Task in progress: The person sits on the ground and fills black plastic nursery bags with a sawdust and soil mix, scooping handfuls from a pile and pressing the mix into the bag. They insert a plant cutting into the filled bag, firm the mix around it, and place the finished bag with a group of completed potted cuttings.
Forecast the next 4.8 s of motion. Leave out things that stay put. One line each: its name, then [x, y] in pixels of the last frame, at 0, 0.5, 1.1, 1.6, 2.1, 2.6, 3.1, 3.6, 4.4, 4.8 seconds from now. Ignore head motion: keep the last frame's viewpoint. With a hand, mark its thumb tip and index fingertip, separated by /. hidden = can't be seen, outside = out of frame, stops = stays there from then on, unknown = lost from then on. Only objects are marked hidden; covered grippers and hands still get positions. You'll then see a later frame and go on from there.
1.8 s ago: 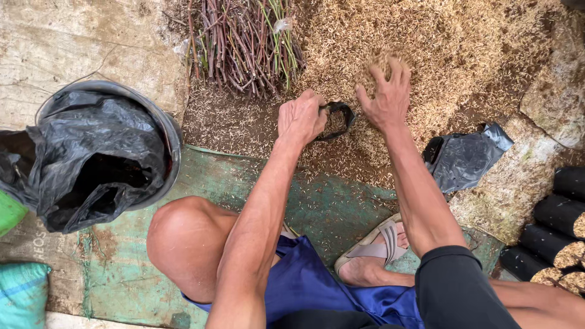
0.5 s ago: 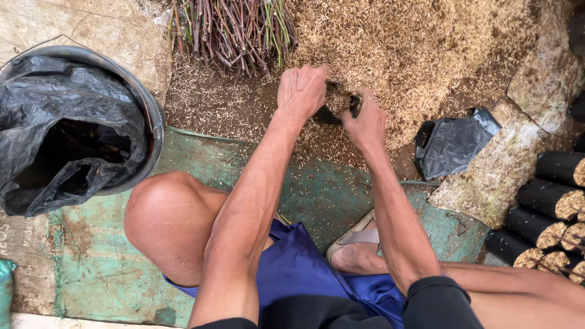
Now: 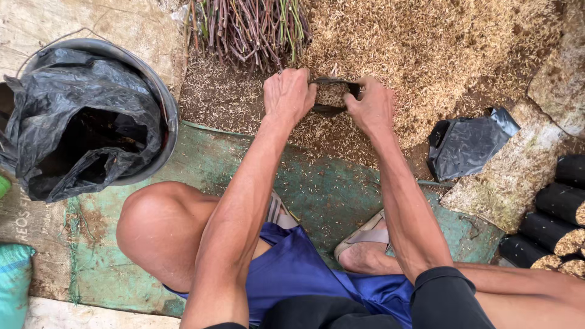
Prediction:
thin brown plant cutting: hidden hidden hidden hidden hidden hidden hidden hidden [335, 74] [351, 74]
left hand: [306, 83]/[301, 88] [309, 80]/[300, 92] [320, 80]/[307, 93] [287, 111]/[288, 110] [282, 109]/[285, 110] [280, 106]/[282, 109] [287, 109]/[287, 104] [287, 103]/[288, 99] [320, 58]/[320, 27] [347, 71]/[350, 60]
right hand: [352, 92]/[353, 86] [373, 81]/[373, 72] [341, 95]/[337, 94] [397, 23]/[400, 28] outside outside unknown

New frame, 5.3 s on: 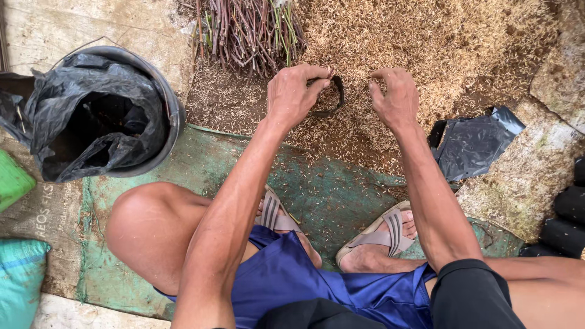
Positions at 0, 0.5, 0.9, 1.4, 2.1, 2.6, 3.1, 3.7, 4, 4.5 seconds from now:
thin brown plant cutting: [330, 79] [330, 74] [331, 77] [325, 75] stops
right hand: [367, 84]/[371, 74] [354, 92]/[365, 68] [353, 90]/[365, 67] [404, 63]/[396, 66] [378, 61]/[363, 59] [329, 73]/[326, 68] [348, 85]/[356, 61] [403, 53]/[379, 50] [371, 53]/[356, 54] [311, 103]/[317, 67]

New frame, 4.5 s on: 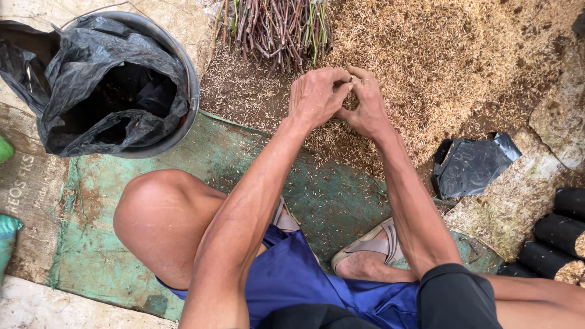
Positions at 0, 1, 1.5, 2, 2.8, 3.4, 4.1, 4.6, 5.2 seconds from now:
small black plastic nursery bag: [347, 102] [341, 100] [342, 102] [336, 105] [339, 103] [340, 102] [340, 100] [339, 100] [342, 113]
thin brown plant cutting: [352, 80] [344, 89] [344, 89] [344, 89] [344, 89] [344, 89] [344, 89] [344, 89] hidden
left hand: [346, 85]/[348, 79] [323, 85]/[315, 96] [323, 98]/[324, 95] [324, 99]/[331, 96] [329, 106]/[338, 95] [322, 92]/[316, 92] [320, 94]/[310, 102] [322, 90]/[313, 104] [323, 102]/[312, 117]
right hand: [331, 105]/[342, 70] [364, 100]/[363, 111] [362, 102]/[364, 102] [340, 98]/[345, 97] [348, 111]/[349, 98] [359, 105]/[362, 101] [362, 112]/[372, 97] [418, 67]/[398, 69] [363, 106]/[363, 100]

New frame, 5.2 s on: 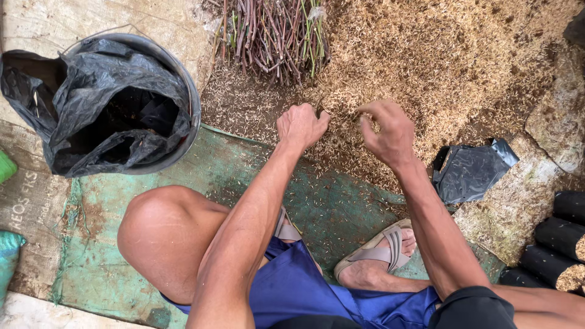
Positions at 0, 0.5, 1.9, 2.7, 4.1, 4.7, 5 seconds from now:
small black plastic nursery bag: [341, 123] [337, 122] [341, 111] [340, 115] stops
left hand: [322, 113]/[311, 128] [327, 119]/[323, 131] [325, 111]/[334, 91] [321, 100]/[320, 102] [328, 95]/[328, 96] [332, 102]/[325, 95] [329, 104]/[326, 98]
right hand: [362, 117]/[361, 110] [347, 139]/[342, 128] [358, 113]/[353, 97] [358, 109]/[359, 109] [344, 103]/[339, 96] [354, 112]/[356, 108] [350, 114]/[349, 115]

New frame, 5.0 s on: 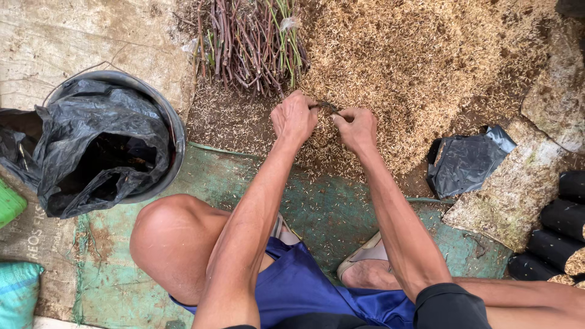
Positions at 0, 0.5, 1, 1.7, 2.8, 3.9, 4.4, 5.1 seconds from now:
left hand: [315, 110]/[311, 104] [316, 107]/[311, 104] [304, 124]/[294, 107] [306, 127]/[293, 99] [301, 117]/[302, 117] [316, 101]/[312, 98] [314, 102]/[312, 102] [310, 109]/[308, 101]
right hand: [336, 117]/[336, 118] [330, 128]/[336, 118] [318, 135]/[347, 100] [317, 131]/[336, 75] [343, 119]/[341, 121] [328, 108]/[326, 100] [338, 102]/[332, 88] [385, 96]/[380, 91]

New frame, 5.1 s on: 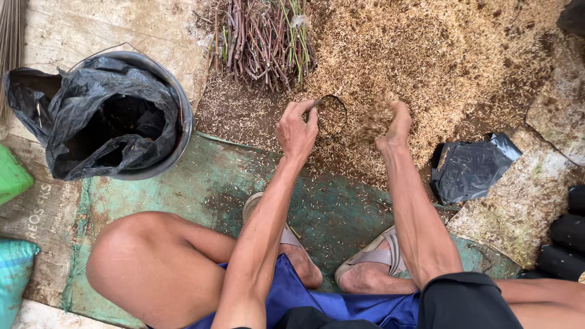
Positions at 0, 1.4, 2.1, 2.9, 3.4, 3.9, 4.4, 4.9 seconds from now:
small black plastic nursery bag: [327, 115] [329, 113] [327, 122] [328, 117] [328, 115] [332, 113] [332, 117] [427, 98]
thin brown plant cutting: hidden hidden hidden hidden hidden [329, 110] [331, 109] [457, 64]
left hand: [315, 103]/[314, 96] [319, 120]/[323, 114] [319, 116]/[325, 112] [319, 131]/[325, 105] [313, 114]/[310, 103] [307, 105]/[309, 115] [311, 104]/[308, 115] [390, 81]/[426, 84]
right hand: [390, 95]/[385, 91] [337, 126]/[340, 124] [331, 109]/[334, 108] [334, 126]/[338, 102] [348, 114]/[356, 110] [353, 116]/[348, 122] [351, 117]/[358, 129] [476, 102]/[468, 113]

